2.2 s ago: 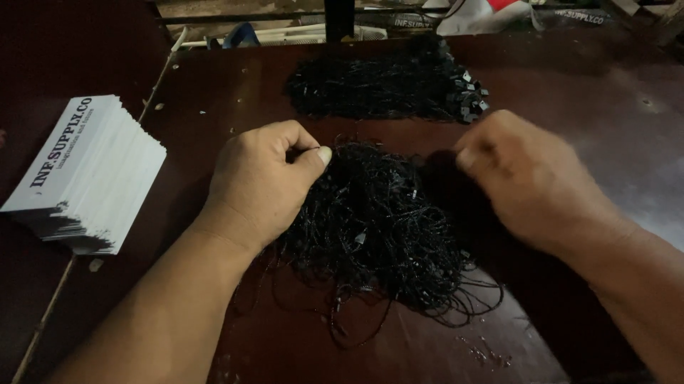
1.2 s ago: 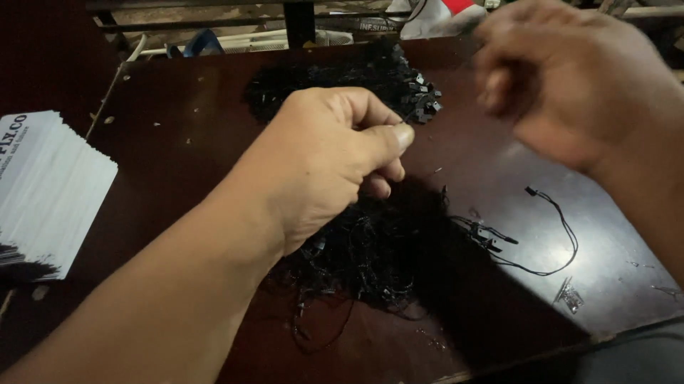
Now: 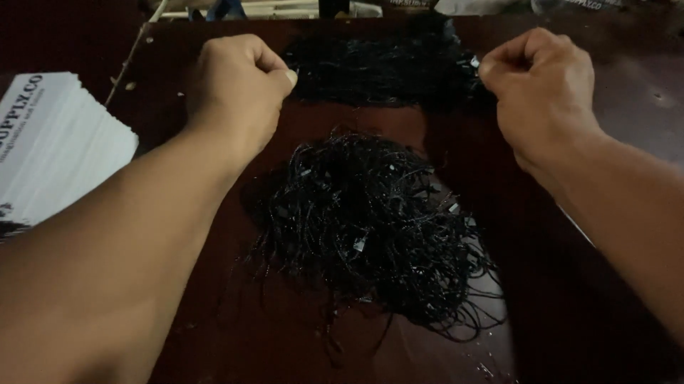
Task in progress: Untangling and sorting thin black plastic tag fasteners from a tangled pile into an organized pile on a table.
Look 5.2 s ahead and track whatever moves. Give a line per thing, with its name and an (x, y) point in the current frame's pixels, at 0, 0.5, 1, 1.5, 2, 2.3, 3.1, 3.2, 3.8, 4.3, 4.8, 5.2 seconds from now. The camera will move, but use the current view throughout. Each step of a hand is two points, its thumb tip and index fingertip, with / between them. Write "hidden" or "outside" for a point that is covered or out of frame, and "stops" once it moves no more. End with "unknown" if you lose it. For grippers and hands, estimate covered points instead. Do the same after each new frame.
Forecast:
thin black tag fastener: hidden hidden hidden hidden (407, 110) (395, 114) (428, 119) (441, 96) (453, 80) (455, 131) (465, 79) (402, 76)
left hand: (287, 75)/(285, 88) (278, 83)/(272, 80) (323, 158)/(312, 155) (307, 123)/(302, 132) (401, 116)/(406, 113) (392, 122)/(396, 105) (345, 84)/(324, 35) (460, 97)/(423, 32) (336, 130)/(321, 159) (477, 149)/(474, 109) (476, 96)/(467, 104) (301, 75)/(300, 97)
right hand: (489, 68)/(487, 72) (512, 60)/(510, 64) (449, 169)/(449, 165) (442, 173)/(445, 167) (399, 130)/(394, 120) (392, 146)/(390, 137) (448, 89)/(442, 97) (440, 88)/(433, 94) (572, 30)/(578, 32) (458, 113)/(452, 108) (450, 36)/(448, 46) (514, 64)/(525, 59)

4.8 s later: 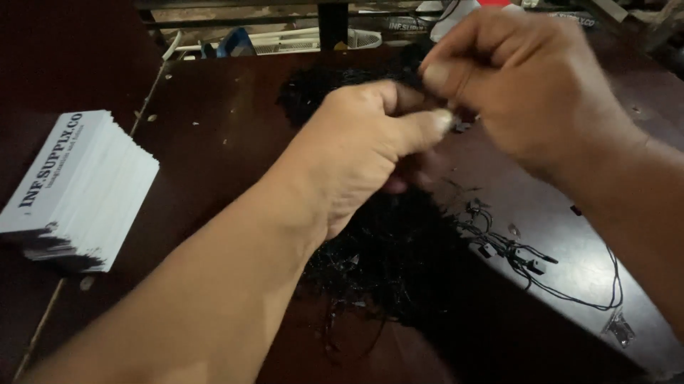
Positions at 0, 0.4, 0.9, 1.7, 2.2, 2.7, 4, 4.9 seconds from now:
thin black tag fastener: (440, 105) (390, 102) (384, 89) hidden hidden hidden hidden hidden
left hand: (449, 119)/(443, 125) (300, 104)/(299, 123) (294, 99)/(297, 108) (333, 179)/(317, 172) (318, 166)/(304, 186) (309, 167)/(306, 183) (299, 143)/(296, 151) (373, 162)/(378, 165)
right hand: (427, 68)/(425, 77) (491, 87)/(500, 83) (472, 74)/(476, 81) (420, 184)/(412, 167) (430, 174)/(434, 178) (439, 166)/(444, 169) (453, 153)/(447, 153) (469, 136)/(453, 126)

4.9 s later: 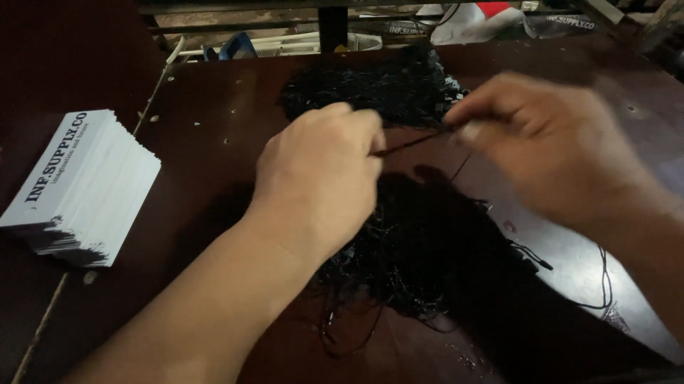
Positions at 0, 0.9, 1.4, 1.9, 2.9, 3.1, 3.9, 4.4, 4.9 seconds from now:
thin black tag fastener: (411, 142) (430, 140) (434, 145) (417, 97) (468, 152) (465, 72) (394, 98) (380, 85) (372, 86)
tangled pile of black tag fasteners: (369, 243) (344, 234) stops
left hand: (368, 159)/(374, 162) (391, 130)/(401, 156) (393, 146)/(390, 169) (379, 91)/(373, 103) (442, 125)/(410, 51) (431, 121)/(435, 134) (296, 94)/(312, 112) (298, 89)/(296, 101) (295, 96)/(291, 92)
right hand: (462, 133)/(447, 123) (473, 124)/(467, 121) (486, 157)/(487, 139) (451, 105)/(441, 122) (470, 106)/(454, 94) (502, 41)/(490, 34) (496, 99)/(492, 101) (469, 74)/(466, 79) (459, 73)/(453, 82)

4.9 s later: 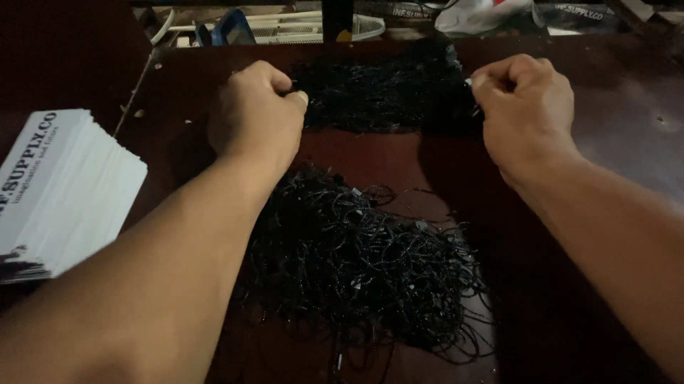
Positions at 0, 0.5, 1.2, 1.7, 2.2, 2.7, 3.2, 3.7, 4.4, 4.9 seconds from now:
thin black tag fastener: hidden hidden hidden hidden hidden hidden hidden (390, 166) (470, 144) (496, 133)
tangled pile of black tag fasteners: (353, 261) (353, 261) (353, 261) (353, 261) (353, 261) (353, 261) (353, 261) (353, 261) (365, 255) (324, 259)
left hand: (298, 96)/(294, 91) (330, 169)/(315, 177) (319, 173)/(315, 171) (322, 175)/(317, 175) (346, 185)/(321, 178) (315, 175)/(327, 164) (341, 180)/(376, 120) (331, 184)/(376, 137) (302, 195)/(343, 169) (467, 192)/(462, 214)
right hand: (482, 77)/(474, 87) (453, 134)/(451, 131) (675, 86)/(682, 74) unknown

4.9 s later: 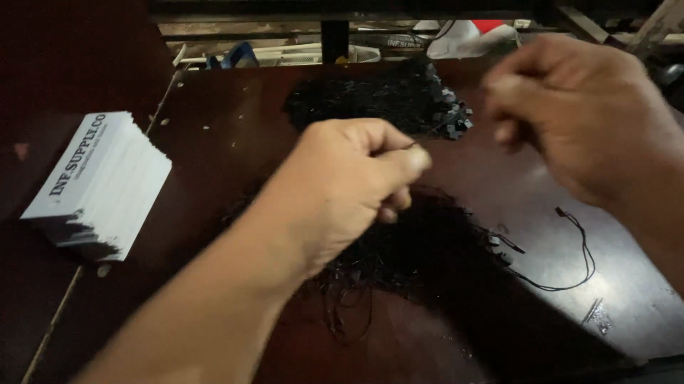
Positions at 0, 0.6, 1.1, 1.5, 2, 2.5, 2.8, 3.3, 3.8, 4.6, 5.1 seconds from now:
thin black tag fastener: (449, 119) (489, 135) (453, 149) (431, 105) (388, 118) (383, 110) (374, 106) hidden hidden hidden hidden
tangled pile of black tag fasteners: (358, 243) (358, 243) (358, 243) (358, 243) (358, 243) (358, 243) (358, 243) (358, 243) (341, 236) (372, 238) (372, 235)
left hand: (424, 161)/(420, 176) (352, 199)/(338, 139) (392, 170)/(354, 90) (398, 124)/(405, 142) (296, 109)/(297, 129) (298, 113)/(297, 125) (295, 107)/(295, 119) (291, 114)/(276, 142) (337, 173)/(338, 174) (367, 167)/(386, 150) (327, 181)/(357, 164)
right hand: (491, 91)/(488, 94) (555, 92)/(559, 91) (492, 125)/(488, 119) (487, 86)/(482, 85) (484, 125)/(483, 126) (471, 96)/(467, 104) (458, 94)/(452, 101) (457, 101)/(453, 99) (403, 178)/(392, 163) (392, 168)/(380, 159) (406, 159)/(410, 158)

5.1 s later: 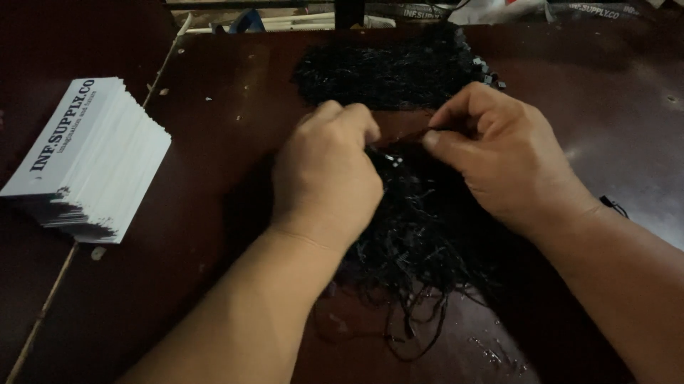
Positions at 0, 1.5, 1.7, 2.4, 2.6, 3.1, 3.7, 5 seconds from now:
thin black tag fastener: (404, 137) (424, 117) (439, 122) (453, 109) (463, 115) (480, 117) hidden (468, 114)
tangled pile of black tag fasteners: (390, 224) (379, 222) (379, 222) (381, 219) (381, 221) (381, 221) (371, 214) (351, 210)
left hand: (341, 162)/(374, 143) (470, 144)/(449, 111) (420, 139)/(421, 141) (380, 151)/(403, 165) (402, 136)/(405, 56) (437, 129)/(446, 146) (328, 148)/(322, 151) (454, 129)/(452, 89)
right hand: (431, 138)/(435, 136) (439, 115)/(429, 126) (451, 89)/(461, 111) (503, 81)/(506, 74) (501, 100)/(493, 93) (529, 94)/(538, 87) (574, 101)/(593, 82) (487, 106)/(484, 98)

